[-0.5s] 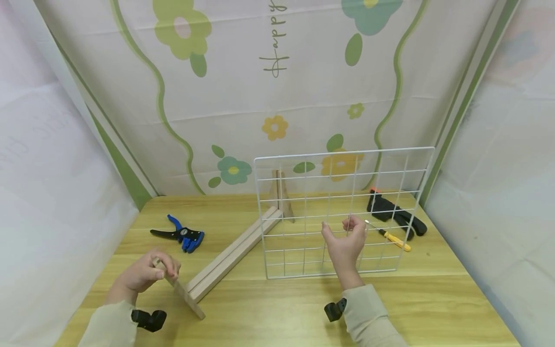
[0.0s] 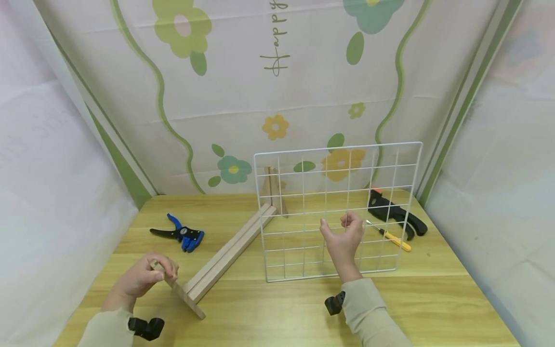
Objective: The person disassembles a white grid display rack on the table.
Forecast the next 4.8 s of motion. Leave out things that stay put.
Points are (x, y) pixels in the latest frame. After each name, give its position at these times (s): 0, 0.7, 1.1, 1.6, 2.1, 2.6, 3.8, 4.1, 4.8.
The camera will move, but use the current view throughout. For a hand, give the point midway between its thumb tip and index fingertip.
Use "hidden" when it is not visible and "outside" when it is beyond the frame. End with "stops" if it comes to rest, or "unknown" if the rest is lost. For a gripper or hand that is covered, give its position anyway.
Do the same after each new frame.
white wire grid panel: (334, 217) (333, 215) (332, 214) (330, 213) (327, 212) (323, 211) (318, 213) (316, 215) (312, 224)
wooden slotted rack base: (232, 251) (228, 250) (225, 248) (223, 250) (219, 250) (219, 249) (216, 247) (217, 245) (220, 242)
left hand: (165, 280) (165, 280) (164, 283) (164, 287) (163, 287) (163, 288) (167, 283) (173, 282) (187, 278)
right hand: (335, 220) (333, 217) (332, 216) (329, 211) (326, 208) (323, 206) (318, 208) (316, 209) (312, 216)

